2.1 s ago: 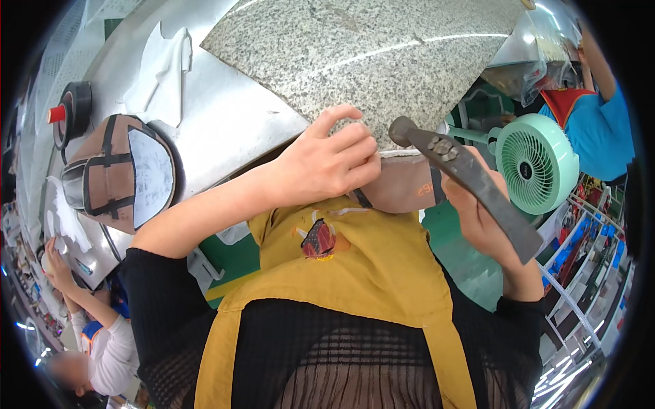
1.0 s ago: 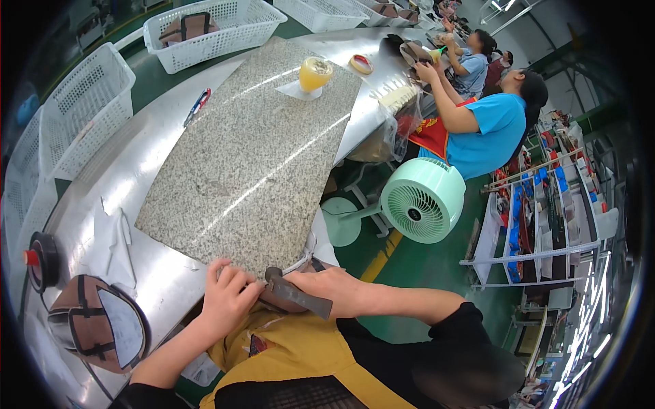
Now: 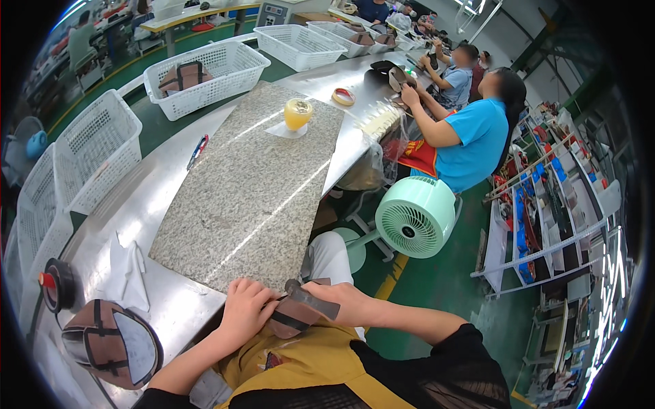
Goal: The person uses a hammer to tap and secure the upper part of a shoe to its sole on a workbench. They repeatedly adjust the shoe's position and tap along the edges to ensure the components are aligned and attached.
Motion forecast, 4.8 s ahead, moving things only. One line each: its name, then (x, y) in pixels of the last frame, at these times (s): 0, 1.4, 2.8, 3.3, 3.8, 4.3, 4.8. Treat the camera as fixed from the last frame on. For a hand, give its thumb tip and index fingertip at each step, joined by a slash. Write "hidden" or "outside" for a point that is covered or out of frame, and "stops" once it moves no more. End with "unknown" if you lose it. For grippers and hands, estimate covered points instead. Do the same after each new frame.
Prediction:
metal cobbler's hammer: (310, 301) (303, 317) (313, 307) (308, 298) (310, 297) (326, 285) (323, 286)
left hand: (276, 304)/(275, 298) (271, 308)/(275, 301) (267, 312)/(271, 303) (266, 315)/(270, 307) (268, 311)/(266, 307) (282, 301)/(282, 297) (274, 311)/(278, 301)
right hand: (318, 313)/(303, 290) (300, 317)/(305, 305) (317, 312)/(299, 299) (313, 311)/(294, 297) (313, 308)/(296, 298) (327, 299)/(313, 290) (322, 294)/(311, 287)

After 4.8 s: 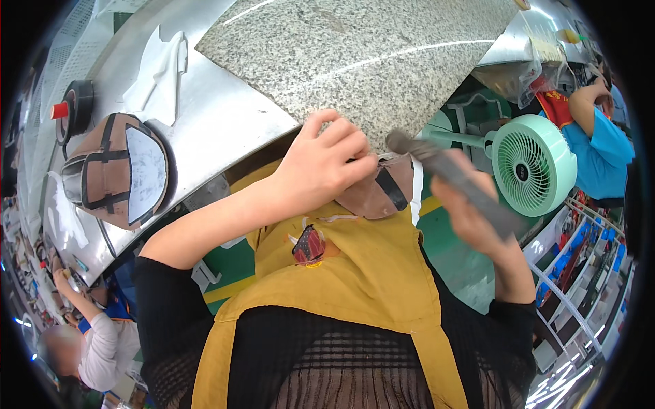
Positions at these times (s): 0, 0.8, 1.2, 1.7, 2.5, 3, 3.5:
metal cobbler's hammer: (455, 178) (410, 203) (423, 166) (431, 86) (428, 71) stops
brown shoe upper with black straps: (381, 188) (367, 194) (382, 179) (385, 182) (368, 187) (385, 168) (391, 166)
left hand: (354, 167)/(369, 158) (350, 170)/(362, 162) (370, 154)/(367, 145) (372, 176)/(371, 170) (384, 166)/(378, 162) (381, 139)/(378, 131) (385, 137)/(380, 133)
right hand: (436, 183)/(427, 165) (414, 203)/(405, 176) (423, 181)/(417, 171) (442, 87)/(437, 68) (409, 161)/(408, 153) (406, 135)/(411, 121) (431, 129)/(429, 111)

